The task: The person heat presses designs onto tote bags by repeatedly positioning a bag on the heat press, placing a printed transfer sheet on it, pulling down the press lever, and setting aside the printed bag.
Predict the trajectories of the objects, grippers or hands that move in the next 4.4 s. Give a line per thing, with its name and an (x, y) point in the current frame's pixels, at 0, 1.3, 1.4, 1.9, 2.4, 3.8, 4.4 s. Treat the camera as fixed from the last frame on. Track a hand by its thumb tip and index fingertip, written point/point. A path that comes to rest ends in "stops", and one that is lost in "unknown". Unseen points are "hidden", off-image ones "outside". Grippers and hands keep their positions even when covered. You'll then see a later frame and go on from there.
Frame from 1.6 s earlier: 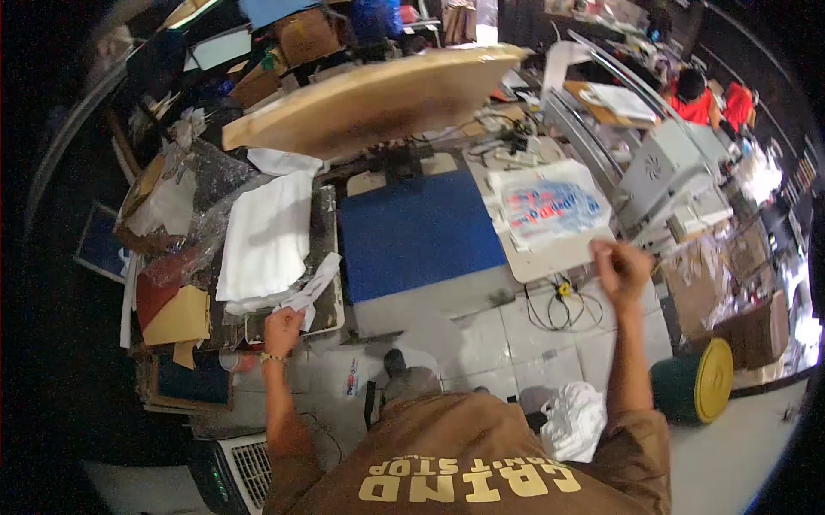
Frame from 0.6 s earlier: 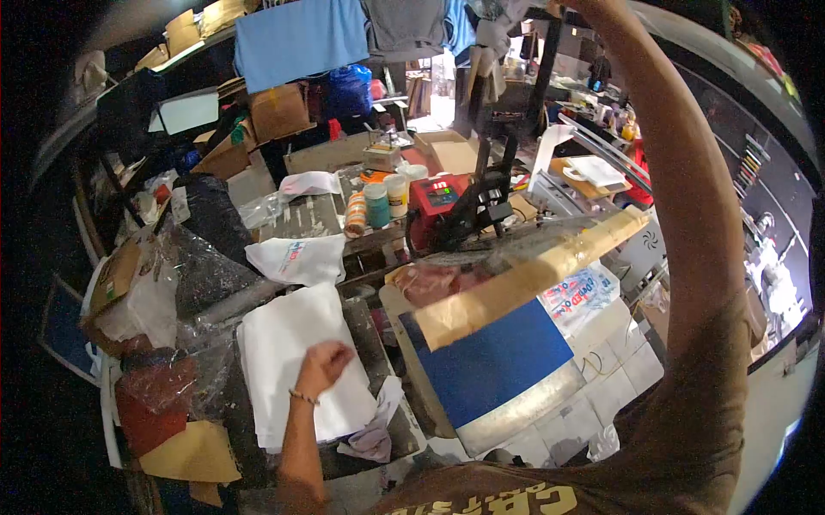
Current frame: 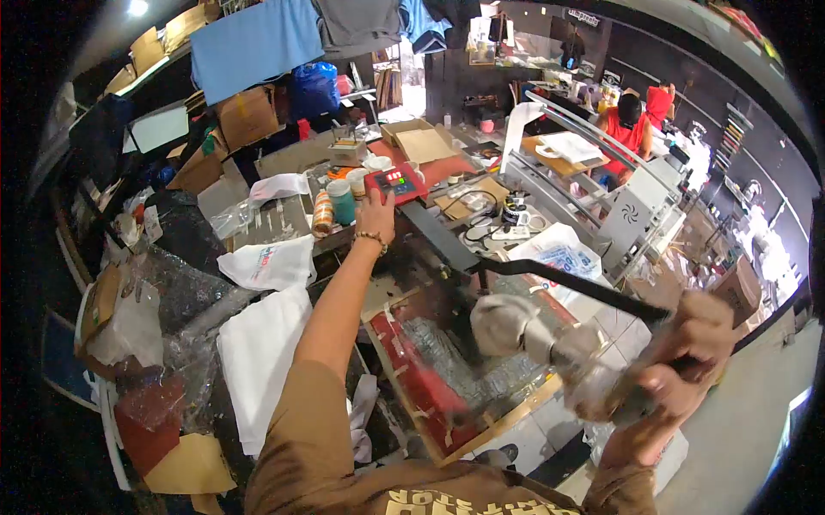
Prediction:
heat press upper platen with black lever: (470, 354) (493, 342) stops
left hand: (386, 217)/(389, 195) (400, 197)/(405, 187) (405, 199)/(408, 188) (418, 198)/(404, 188) stops
right hand: (646, 388)/(669, 351) (624, 393)/(641, 386) (624, 395)/(638, 387) (614, 401)/(620, 379) (590, 415)/(613, 398) stops

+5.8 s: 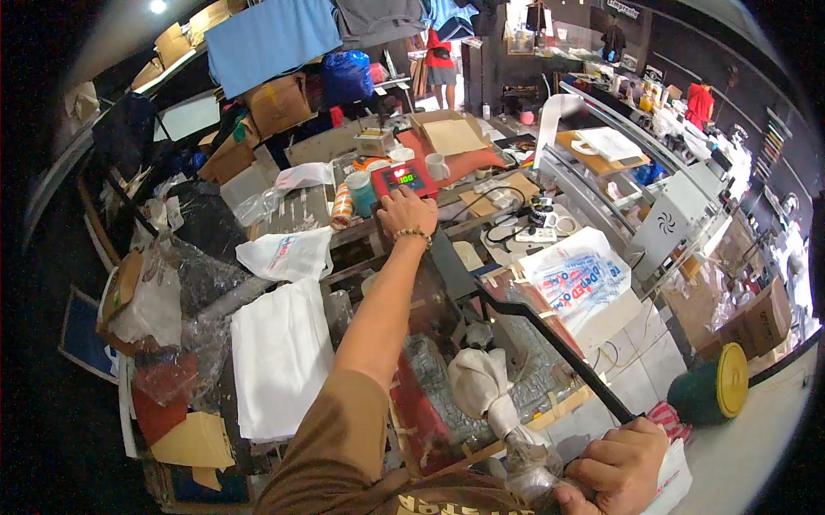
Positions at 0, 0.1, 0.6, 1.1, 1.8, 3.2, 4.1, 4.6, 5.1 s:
heat press upper platen with black lever: (482, 367) (482, 367) (482, 367) (482, 369) (481, 368) (462, 371) (463, 370) (461, 372) hidden
left hand: (424, 196)/(401, 187) (424, 195)/(400, 187) (423, 196)/(400, 188) (423, 196)/(400, 188) (424, 201)/(405, 193) (319, 350)/(296, 335) stops
right hand: (564, 487)/(586, 476) (564, 487)/(587, 476) (564, 488)/(586, 475) (553, 487)/(587, 474) (561, 485)/(589, 471) (563, 485)/(585, 475) (563, 484)/(584, 476) (578, 484)/(602, 465) unknown

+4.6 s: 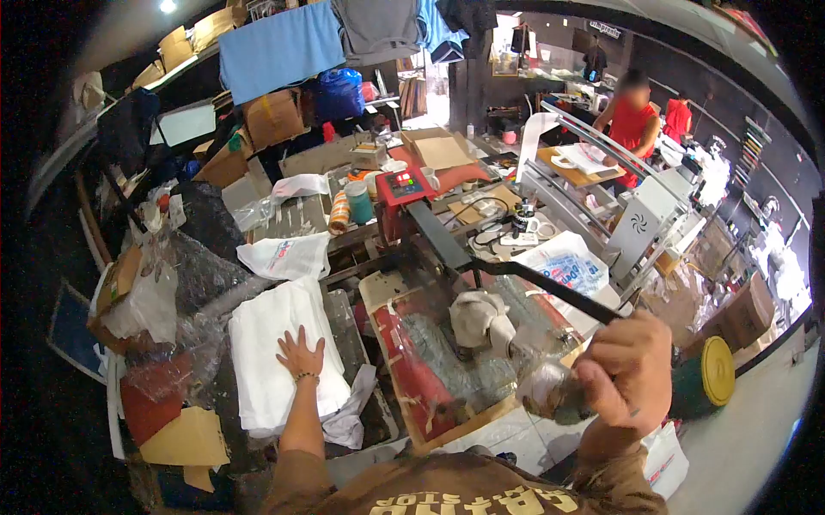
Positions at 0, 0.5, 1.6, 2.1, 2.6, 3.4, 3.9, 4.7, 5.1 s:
heat press upper platen with black lever: (462, 342) hidden (437, 228) stops

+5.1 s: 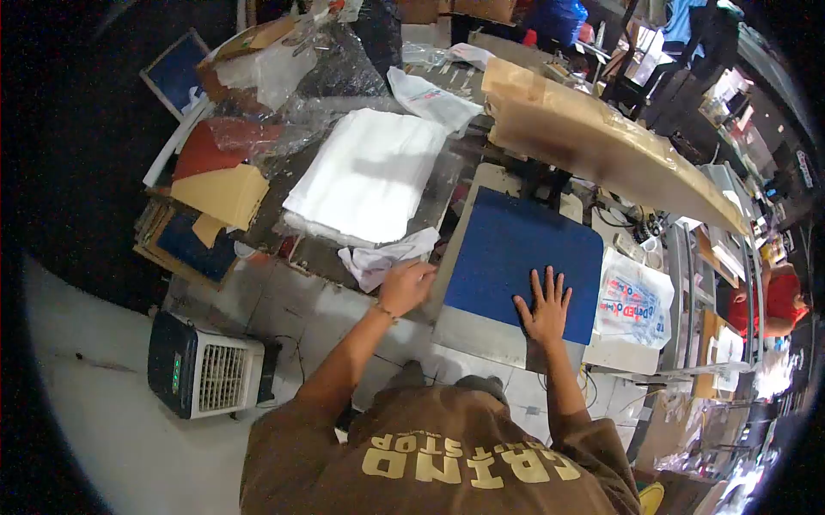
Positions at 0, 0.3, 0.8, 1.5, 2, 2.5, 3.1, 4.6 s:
white tote bag: (367, 174) (367, 174) (367, 174) (367, 174) (373, 169) (375, 170) (457, 248) (542, 279)
left hand: (431, 272)/(432, 266) (500, 265)/(484, 231) (537, 284)/(531, 251) (401, 219)/(379, 199) (378, 198)/(371, 202) (384, 206)/(379, 198) (402, 209)/(402, 200) (554, 303)/(559, 272)
right hand: (518, 295)/(537, 267) (519, 296)/(538, 269) (555, 276)/(577, 255) (431, 292)/(436, 289) (402, 208)/(403, 215) (385, 194)/(389, 198) (535, 304)/(485, 291) (609, 316)/(616, 313)

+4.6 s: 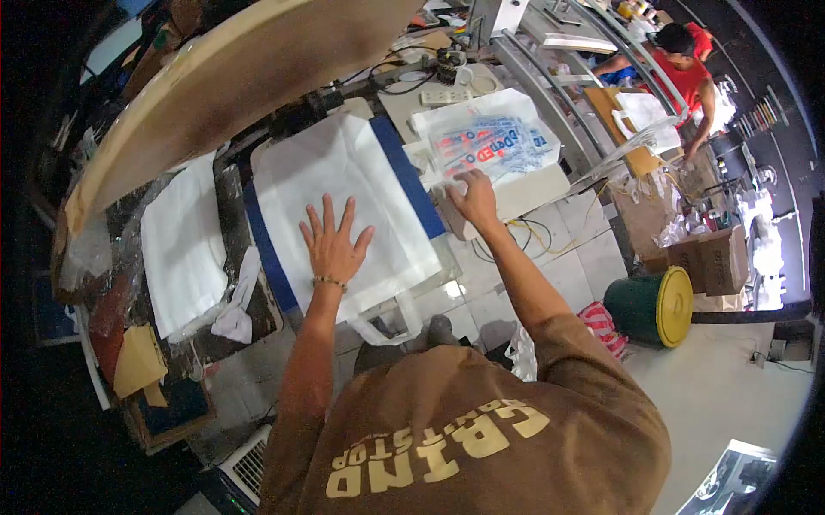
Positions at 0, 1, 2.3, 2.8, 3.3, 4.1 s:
heat press upper platen with black lever: (232, 84) (232, 84) (232, 84) (261, 135) (306, 204) (342, 221)
printed logo transfer sheet: (480, 152) (379, 209) (337, 210) stops
left hand: (370, 228)/(349, 197) (337, 211)/(324, 195) unknown
right hand: (451, 184)/(458, 174) (381, 189)/(377, 176) (338, 241)/(330, 212) unknown

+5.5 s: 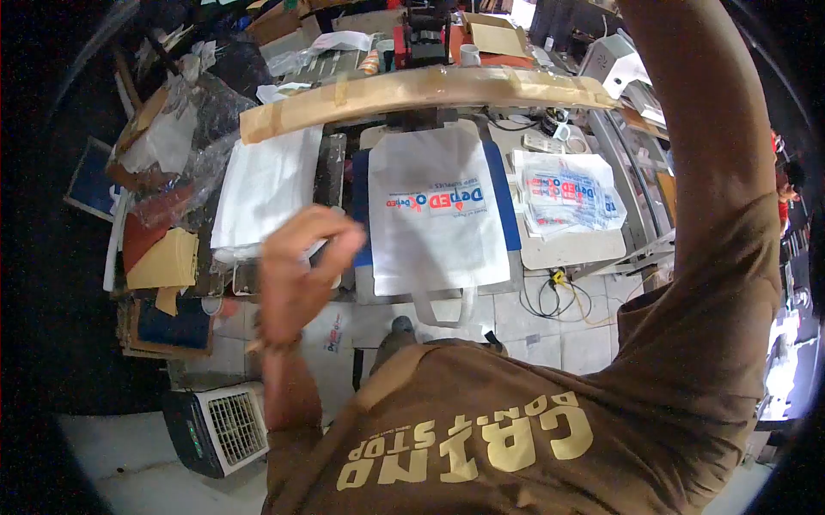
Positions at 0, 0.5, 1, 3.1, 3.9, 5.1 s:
heat press upper platen with black lever: hidden hidden (413, 88) hidden (451, 127) (448, 121)
white tote bag: (434, 212) (434, 212) (430, 206) hidden (192, 210) (192, 210)
white tote bag: (264, 191) (264, 191) (264, 191) (264, 191) (424, 313) (437, 218)
printed logo transfer sheet: (434, 200) (434, 200) (440, 206) hidden (193, 202) (193, 202)

